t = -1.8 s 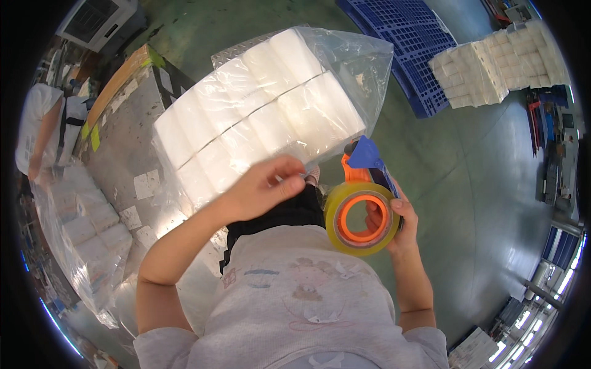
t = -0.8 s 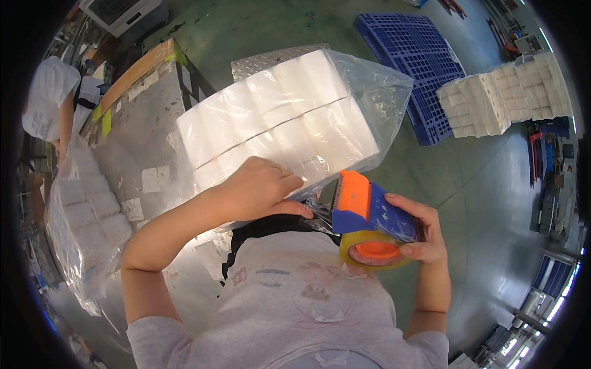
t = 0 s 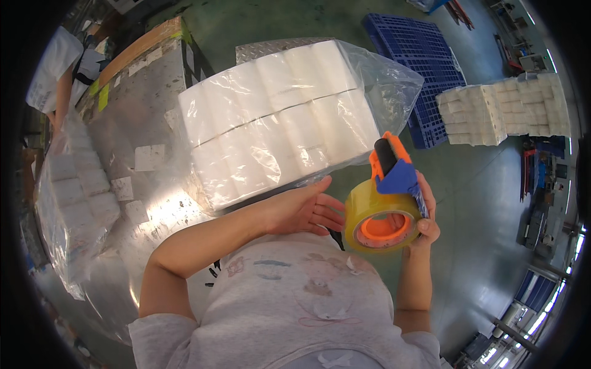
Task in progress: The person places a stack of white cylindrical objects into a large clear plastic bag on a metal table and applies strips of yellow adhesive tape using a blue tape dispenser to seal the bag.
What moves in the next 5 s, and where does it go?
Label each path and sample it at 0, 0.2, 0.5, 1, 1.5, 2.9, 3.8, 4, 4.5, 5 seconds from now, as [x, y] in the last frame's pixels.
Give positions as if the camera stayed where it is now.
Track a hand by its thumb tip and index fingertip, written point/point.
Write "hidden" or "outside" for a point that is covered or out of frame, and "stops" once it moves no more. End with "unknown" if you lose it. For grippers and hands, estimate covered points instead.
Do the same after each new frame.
blue and orange tape dispenser with yellow tape roll: [386, 201] [398, 191] [394, 190] [345, 179] [309, 159] [312, 182] [313, 181] [313, 181] [315, 178] [305, 147]
left hand: [327, 176]/[342, 211] [337, 185]/[350, 211] [346, 193]/[354, 193] [338, 204]/[333, 158] [307, 192]/[303, 142] [309, 217]/[311, 166] [311, 218]/[310, 167] [310, 219]/[311, 168] [307, 217]/[312, 170] [294, 197]/[315, 157]
right hand: [420, 225]/[406, 170] [435, 207]/[407, 182] [428, 200]/[402, 185] [360, 197]/[345, 184] [336, 184]/[330, 162] [322, 179]/[318, 165] [322, 185]/[316, 167] [324, 183]/[316, 168] [328, 188]/[329, 168] [326, 177]/[333, 171]

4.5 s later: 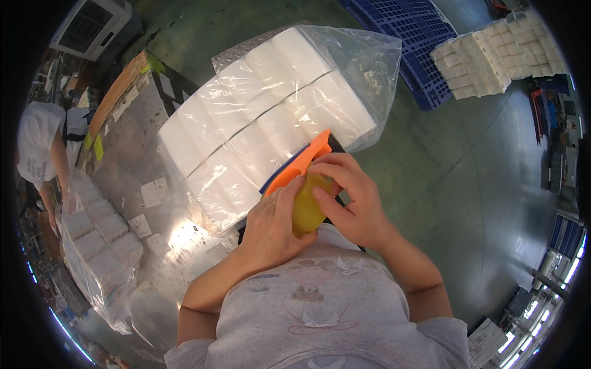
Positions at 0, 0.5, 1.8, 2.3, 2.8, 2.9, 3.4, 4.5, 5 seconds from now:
blue and orange tape dispenser with yellow tape roll: [304, 184] [287, 154] [287, 150] [287, 148] [285, 159] [286, 158] [284, 152] [287, 150] [294, 148]
left hand: [308, 222]/[299, 176] [292, 204]/[299, 163] [296, 199]/[303, 158] [295, 192]/[289, 147] [289, 191]/[274, 142] [288, 189]/[276, 142] [288, 179]/[277, 134] [288, 178]/[279, 131] [293, 179]/[285, 131]
right hand: [318, 193]/[315, 172] [314, 182]/[321, 174] [321, 179]/[322, 170] [323, 173]/[325, 163] [301, 178]/[302, 152] [305, 171]/[303, 148] [305, 158]/[306, 144] [310, 150]/[315, 145] [309, 154]/[314, 144]

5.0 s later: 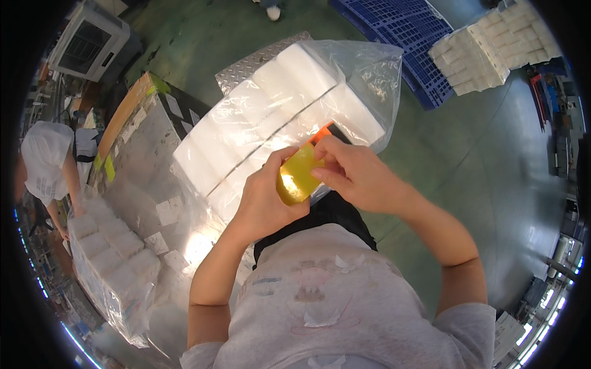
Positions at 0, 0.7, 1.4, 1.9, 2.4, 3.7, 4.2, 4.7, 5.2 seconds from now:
blue and orange tape dispenser with yellow tape roll: [307, 166] [308, 169] [313, 163] [320, 159] [319, 160] [321, 156] [333, 151] [332, 156] hidden
left hand: [307, 195]/[297, 151] [310, 199]/[298, 152] [315, 192]/[305, 147] [319, 190]/[307, 142] [319, 187]/[311, 142] [323, 182]/[315, 139] [344, 182]/[337, 159] stops
right hand: [321, 171]/[325, 162] [315, 170]/[316, 156] [318, 160]/[320, 151] [323, 153]/[329, 149] [323, 153]/[329, 148] [324, 152]/[325, 140] [336, 144]/[347, 140] [326, 147]/[348, 144] [331, 144]/[350, 145]

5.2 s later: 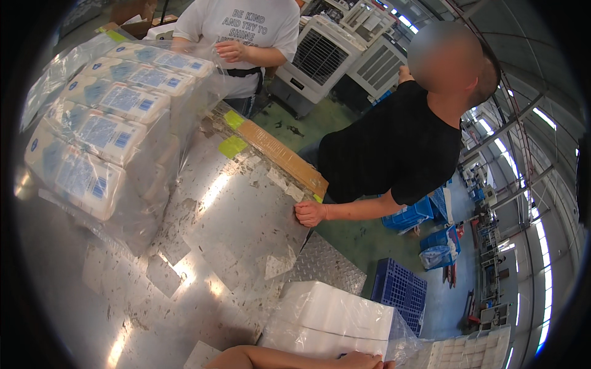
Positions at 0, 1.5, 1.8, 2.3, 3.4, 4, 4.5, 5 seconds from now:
blue and orange tape dispenser with yellow tape roll: hidden hidden hidden hidden [371, 366] [352, 368] stops
left hand: outside/[374, 368] outside outside outside outside/[373, 366] outside/[360, 359] stops
right hand: [380, 363]/[379, 368] [382, 364]/[381, 366] [383, 364]/[381, 365] [382, 364]/[380, 366] [381, 363]/[378, 364] [353, 368]/[356, 362] outside/[351, 361] [355, 366]/[354, 359]

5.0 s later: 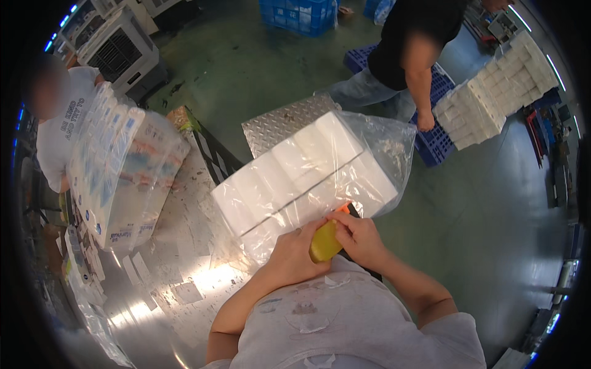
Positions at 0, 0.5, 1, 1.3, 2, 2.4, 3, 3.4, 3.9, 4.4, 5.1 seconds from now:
blue and orange tape dispenser with yellow tape roll: [330, 235] [326, 236] [327, 239] [327, 238] [327, 238] [326, 239] [329, 238] [330, 236] [328, 240] [320, 240] [313, 223]
right hand: [335, 228]/[330, 217] [332, 225]/[329, 212] [329, 231]/[317, 221] [334, 228]/[321, 217] [329, 230]/[317, 221] [330, 232]/[318, 221] [331, 235]/[321, 220] [334, 232]/[322, 218] [330, 226]/[322, 219] [334, 231]/[331, 214] [330, 231]/[331, 225]

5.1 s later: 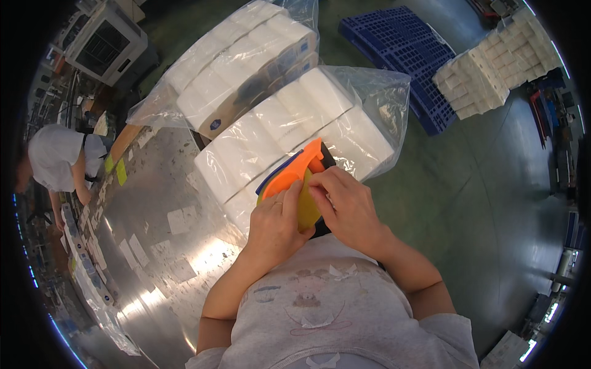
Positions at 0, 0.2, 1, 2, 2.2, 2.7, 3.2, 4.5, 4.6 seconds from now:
blue and orange tape dispenser with yellow tape roll: [297, 184] [298, 184] [296, 184] [297, 183] [299, 182] [303, 181] [305, 180] [286, 195] [283, 198]
left hand: [306, 225]/[299, 181] [307, 223]/[302, 184] [307, 227]/[305, 181] [308, 227]/[307, 183] [310, 224]/[308, 182] [304, 223]/[312, 183] [304, 222]/[315, 189] [279, 233]/[258, 207] [270, 236]/[254, 208]
right hand: [316, 192]/[317, 185] [315, 193]/[319, 189] [320, 194]/[324, 190] [324, 194]/[329, 196] [327, 197]/[331, 200] [338, 195]/[334, 206] [329, 197]/[330, 207] [327, 203]/[337, 206] [330, 205]/[335, 215]

